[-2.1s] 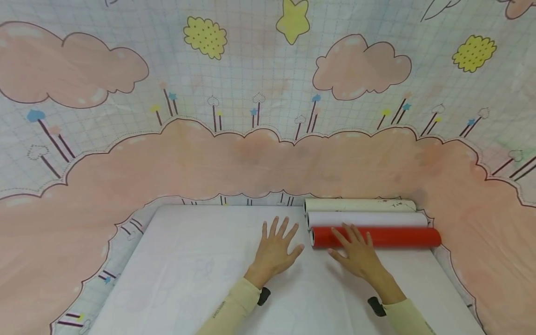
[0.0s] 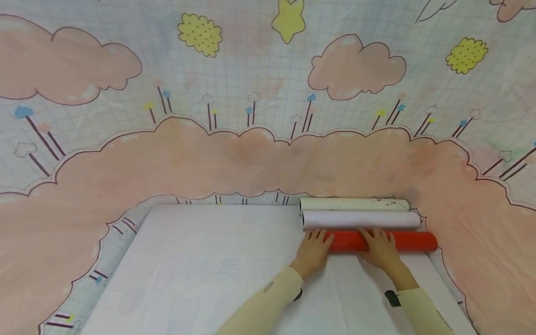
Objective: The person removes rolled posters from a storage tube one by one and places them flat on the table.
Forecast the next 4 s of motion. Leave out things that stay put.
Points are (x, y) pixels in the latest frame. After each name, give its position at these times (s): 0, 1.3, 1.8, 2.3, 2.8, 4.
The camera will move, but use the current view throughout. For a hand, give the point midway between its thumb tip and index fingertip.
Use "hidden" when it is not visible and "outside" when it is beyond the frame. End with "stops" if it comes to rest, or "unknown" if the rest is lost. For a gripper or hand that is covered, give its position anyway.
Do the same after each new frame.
red storage tube: (371, 241) (368, 247) (358, 247) (344, 247) (331, 246) (323, 249)
left hand: (324, 244) (314, 243) (302, 245) (288, 248) (273, 249) (267, 251)
right hand: (353, 241) (352, 244) (342, 245) (329, 247) (314, 246) (307, 250)

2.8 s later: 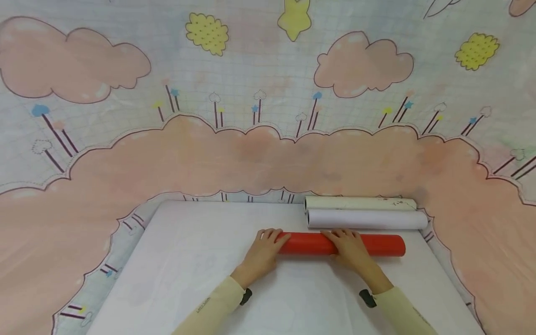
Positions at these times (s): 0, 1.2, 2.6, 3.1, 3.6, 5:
left hand: (278, 246) (273, 249) (250, 242) (256, 243) (256, 242) (257, 247)
right hand: (319, 245) (312, 248) (280, 246) stops

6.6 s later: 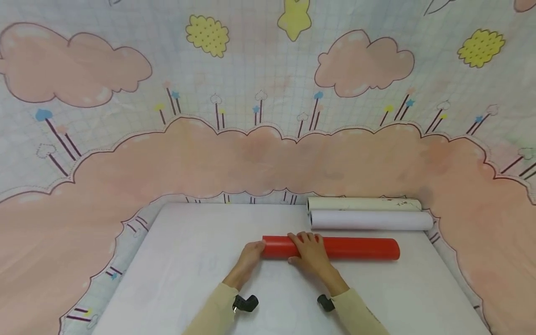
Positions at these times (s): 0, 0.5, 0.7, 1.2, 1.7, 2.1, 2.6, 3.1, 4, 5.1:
red storage tube: (331, 248) (332, 248) (332, 249) (331, 249) (333, 251) (333, 252) (334, 251) (338, 252) (347, 251) (358, 251)
left hand: (260, 242) (261, 240) (260, 240) (254, 242) (250, 243) (250, 246) (245, 244) (238, 244) (241, 249) (226, 246)
right hand: (283, 246) (282, 246) (282, 247) (282, 248) (289, 249) (292, 251) (293, 249) (297, 251) (305, 249) (316, 248)

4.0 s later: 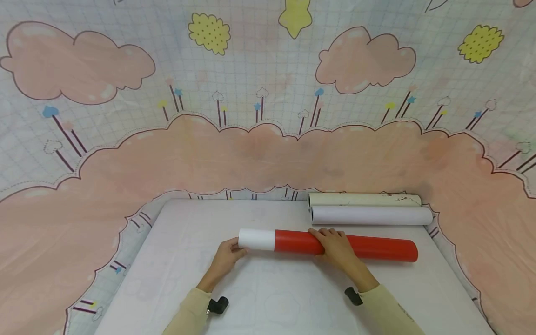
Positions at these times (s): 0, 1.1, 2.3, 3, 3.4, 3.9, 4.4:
red storage tube: (347, 246) (357, 246) (370, 246) (377, 248) (379, 245) (380, 241) (380, 232)
photo poster with white back: (257, 239) (255, 237) (247, 235) (235, 229) stops
left hand: (243, 244) (229, 242) (202, 244) (188, 245) stops
right hand: (306, 244) (316, 244) (329, 242) (337, 242) (340, 241) (343, 238) (346, 232)

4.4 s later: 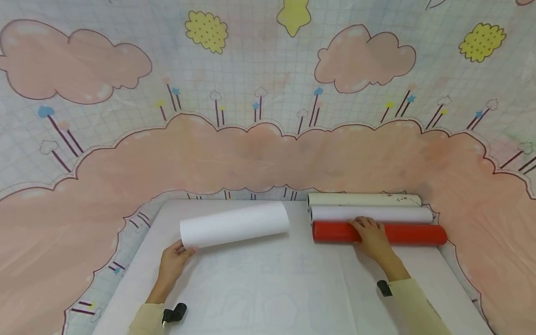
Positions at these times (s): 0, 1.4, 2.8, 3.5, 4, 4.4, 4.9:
photo poster with white back: (234, 225) (258, 225) (278, 252) (281, 254) (271, 260) (277, 230) (269, 230)
left hand: (189, 243) (218, 241) (216, 247) (217, 248) (197, 230) (187, 232) (233, 236)
right hand: (345, 232) (298, 238) (316, 224) (307, 239) (310, 233) (315, 228) (310, 237)

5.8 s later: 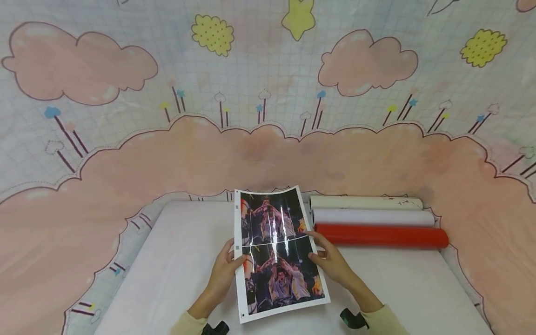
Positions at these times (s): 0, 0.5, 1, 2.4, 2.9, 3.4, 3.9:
photo poster with white back: (276, 244) (279, 249) (281, 248) (287, 234) (284, 239) (277, 244) (272, 253)
left hand: (238, 245) (239, 243) (244, 245) (249, 237) (245, 238) (241, 241) (236, 246)
right hand: (301, 243) (302, 243) (304, 241) (311, 227) (307, 232) (300, 239) (296, 245)

